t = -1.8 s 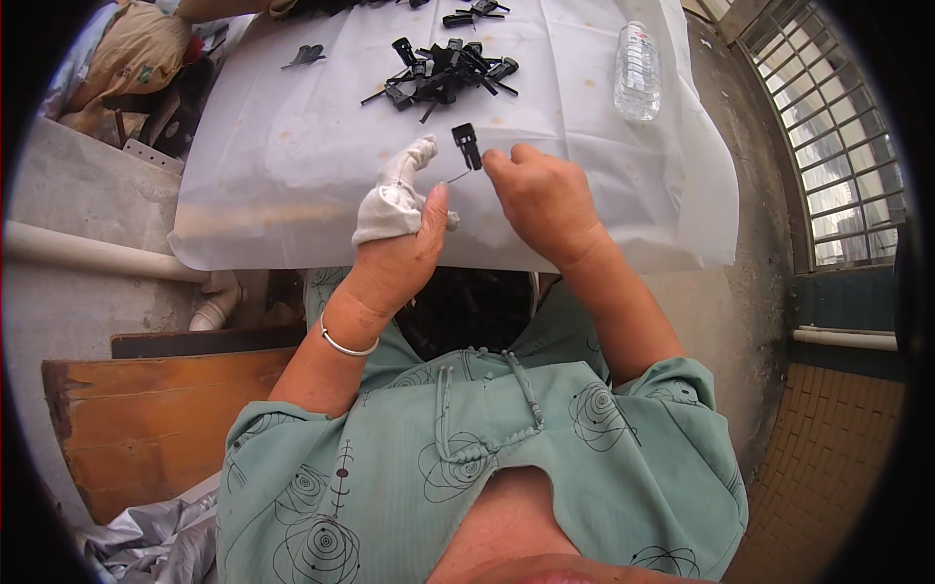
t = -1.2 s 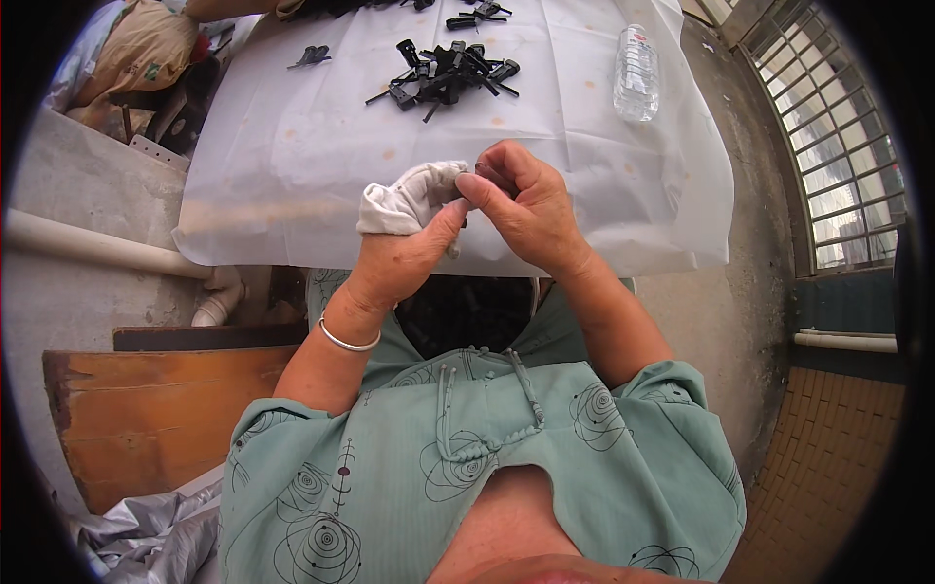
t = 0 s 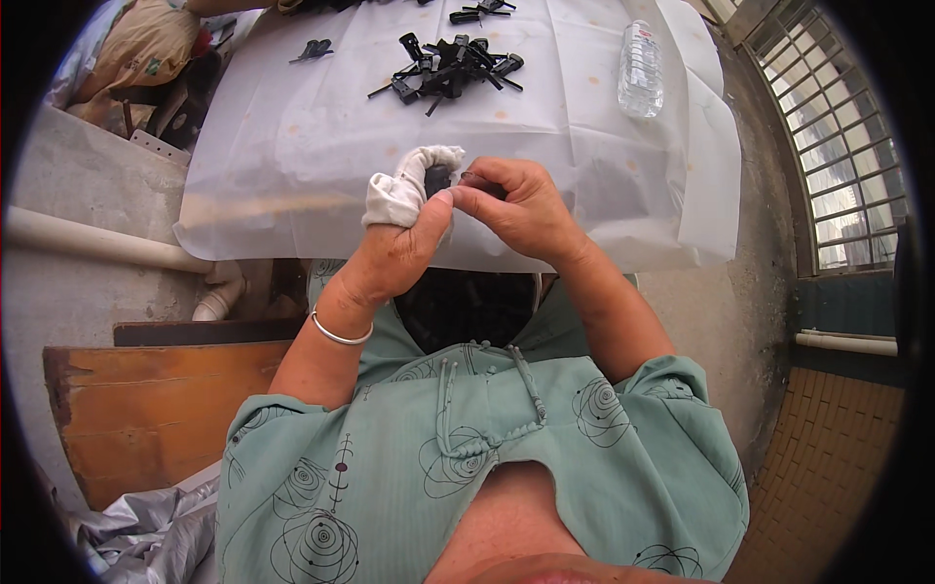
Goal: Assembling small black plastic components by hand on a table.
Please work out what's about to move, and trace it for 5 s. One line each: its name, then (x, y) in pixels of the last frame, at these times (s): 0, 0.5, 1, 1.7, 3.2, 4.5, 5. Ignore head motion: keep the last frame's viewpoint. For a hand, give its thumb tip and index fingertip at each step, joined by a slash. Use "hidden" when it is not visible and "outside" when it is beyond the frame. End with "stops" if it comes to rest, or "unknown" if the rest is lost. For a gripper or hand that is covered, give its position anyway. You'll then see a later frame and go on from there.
black plastic component with wire leads: (437, 180) (432, 183) (431, 201) hidden hidden hidden hidden
black plastic component with wire leads: hidden hidden hidden hidden (409, 195) (395, 220) (406, 230)
left hand: (442, 196)/(456, 161) (443, 203)/(457, 174) (436, 216)/(447, 186) (428, 198)/(434, 181) (420, 217)/(422, 177) (407, 237)/(417, 206) (415, 240)/(416, 208)
right hand: (452, 195)/(461, 200) (452, 188)/(460, 205) (453, 153)/(465, 166) (476, 136)/(474, 118) (425, 186)/(446, 198) (418, 224)/(429, 222) (411, 231)/(424, 242)

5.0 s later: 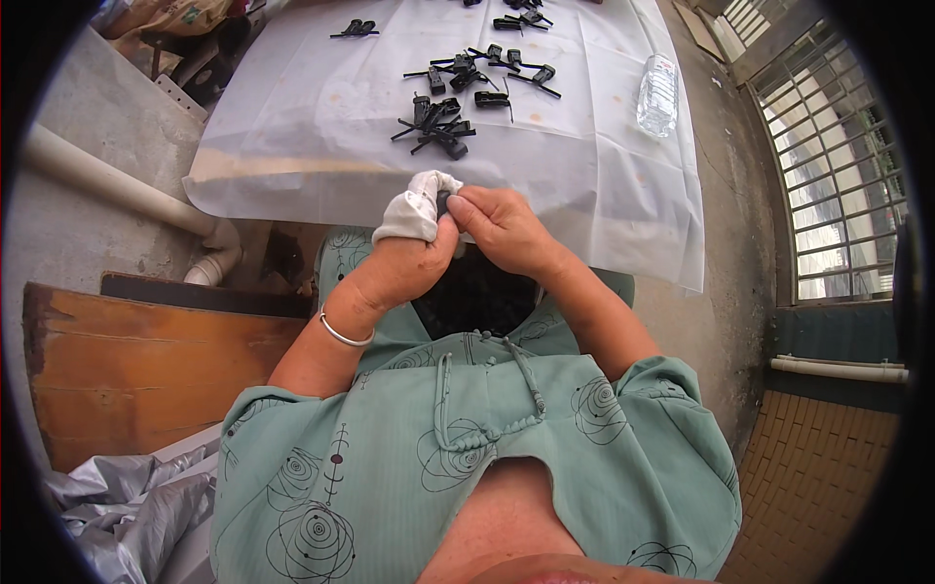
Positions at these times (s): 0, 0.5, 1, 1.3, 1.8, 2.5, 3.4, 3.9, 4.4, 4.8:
black plastic component with wire leads: (459, 128) (485, 126) (473, 178) (456, 177) (432, 163) (443, 182) hidden hidden hidden hidden
black plastic component with wire leads: hidden hidden hidden hidden hidden hidden (460, 178) (450, 173) (429, 161) (439, 173)
left hand: (450, 213)/(455, 184) (432, 166)/(438, 158) (470, 184)/(476, 161) (464, 187)/(468, 160) (444, 173)/(446, 145) (450, 199)/(455, 177) (456, 173)/(461, 153) (456, 184)/(458, 154) (440, 172)/(446, 146) (451, 190)/(462, 166)
right hand: (448, 205)/(455, 218) (497, 149)/(503, 144) (476, 158)/(488, 176) (467, 174)/(470, 196) (473, 200)/(477, 197) (451, 189)/(456, 209) (462, 155)/(467, 175) (459, 169)/(462, 189) (472, 194)/(471, 191) (459, 183)/(463, 191)

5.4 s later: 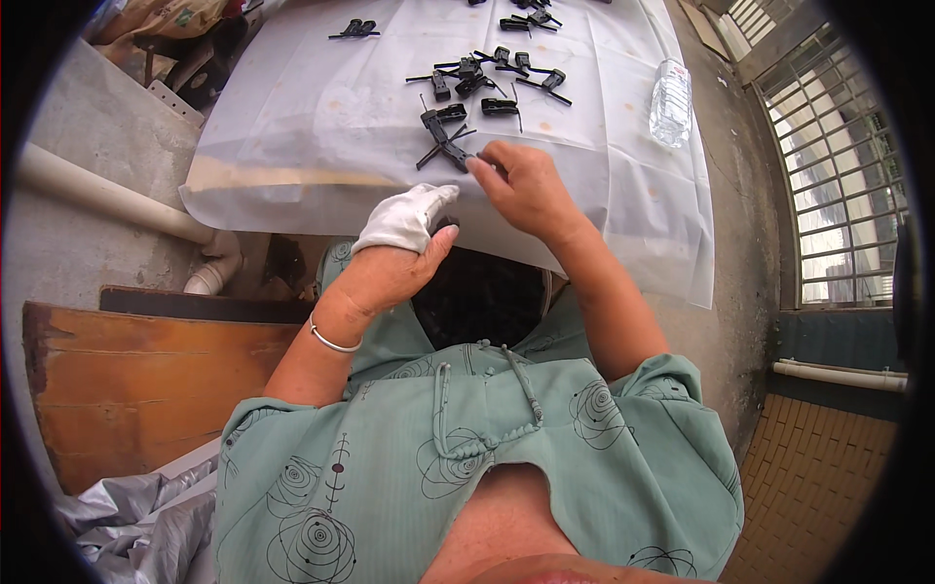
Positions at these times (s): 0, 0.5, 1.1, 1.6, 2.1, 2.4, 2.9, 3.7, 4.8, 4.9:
black plastic component with wire leads: (432, 123) (423, 159) (459, 178) (454, 191) (441, 179) (459, 193) (445, 205) hidden hidden hidden
black plastic component with wire leads: (456, 156) (456, 156) (456, 156) (456, 156) (456, 156) (456, 156) (456, 156) (463, 198) (433, 176) (430, 176)
left hand: (448, 223)/(452, 191) (415, 164)/(428, 153) (463, 199)/(464, 168) (455, 202)/(459, 173) (450, 188)/(453, 157) (466, 209)/(481, 184) (450, 214)/(453, 193) (453, 188)/(472, 180) (444, 185)/(444, 155) (440, 185)/(444, 159)
right hand: (470, 174)/(474, 181) (463, 196)/(458, 183) (473, 181)/(481, 200) (458, 187)/(450, 211) (484, 201)/(487, 194) (476, 182)/(484, 189) (451, 207)/(457, 223) (478, 207)/(467, 175) (472, 213)/(476, 214) (477, 209)/(478, 200)

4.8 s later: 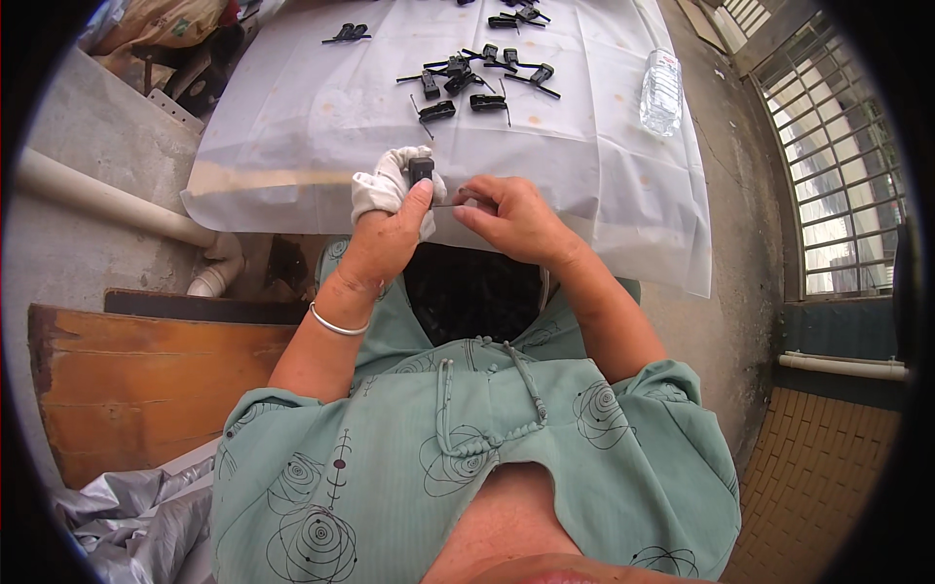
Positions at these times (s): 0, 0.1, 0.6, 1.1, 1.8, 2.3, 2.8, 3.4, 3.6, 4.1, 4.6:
black plastic component with wire leads: (437, 111) (437, 111) (437, 111) (437, 111) (451, 182) (442, 184) (443, 185) (448, 184) (440, 180) (446, 205) hidden
black plastic component with wire leads: (488, 102) (488, 102) (488, 102) (488, 102) (488, 102) (488, 102) (488, 102) (488, 102) (488, 102) (488, 102) (470, 169)
left hand: (430, 181)/(430, 152) (427, 181)/(430, 155) (440, 198)/(447, 177) (426, 215)/(428, 190) (445, 182)/(453, 157) (448, 192)/(449, 162) (446, 193)/(446, 166) (448, 198)/(461, 165) (448, 195)/(458, 170) (453, 216)/(461, 184) (442, 183)/(461, 147)
right hand: (460, 207)/(465, 209) (464, 203)/(465, 194) (446, 193)/(456, 207) (433, 140)/(451, 139) (450, 164)/(461, 178) (452, 175)/(460, 198) (447, 177)/(440, 202) (462, 186)/(465, 185) (463, 182)/(470, 197) (466, 183)/(479, 200) (513, 165)/(521, 168)

